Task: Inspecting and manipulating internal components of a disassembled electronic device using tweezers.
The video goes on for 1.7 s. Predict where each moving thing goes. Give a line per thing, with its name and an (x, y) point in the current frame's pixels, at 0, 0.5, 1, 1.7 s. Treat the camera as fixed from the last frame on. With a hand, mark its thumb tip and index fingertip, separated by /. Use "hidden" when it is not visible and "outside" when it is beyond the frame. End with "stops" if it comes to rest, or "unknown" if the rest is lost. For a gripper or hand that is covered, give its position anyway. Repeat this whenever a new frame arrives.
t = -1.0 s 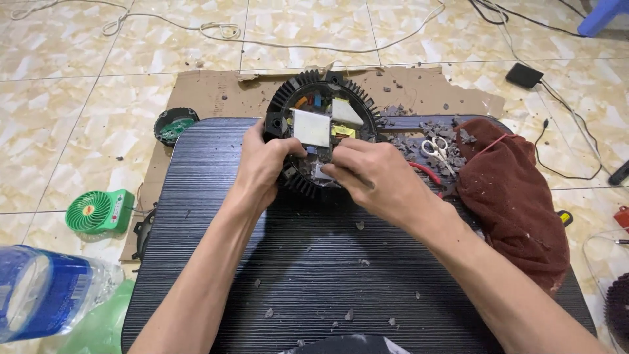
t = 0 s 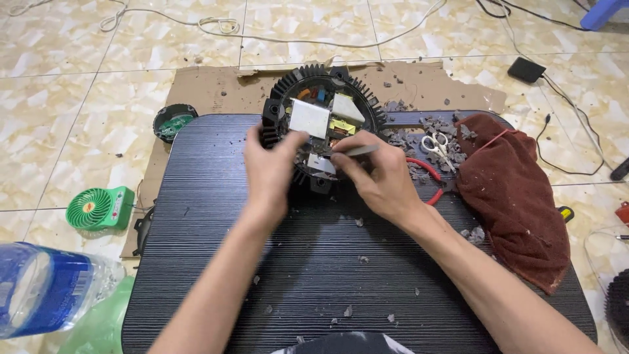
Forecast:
metal tweezers: (352, 151) (337, 118) (318, 100) (358, 154)
left hand: (313, 131)/(264, 123) (293, 110)/(268, 100) (293, 109)/(265, 97) (290, 110)/(274, 101)
right hand: (332, 155)/(331, 150) (315, 129)/(317, 142) (306, 115)/(307, 132) (336, 148)/(334, 157)

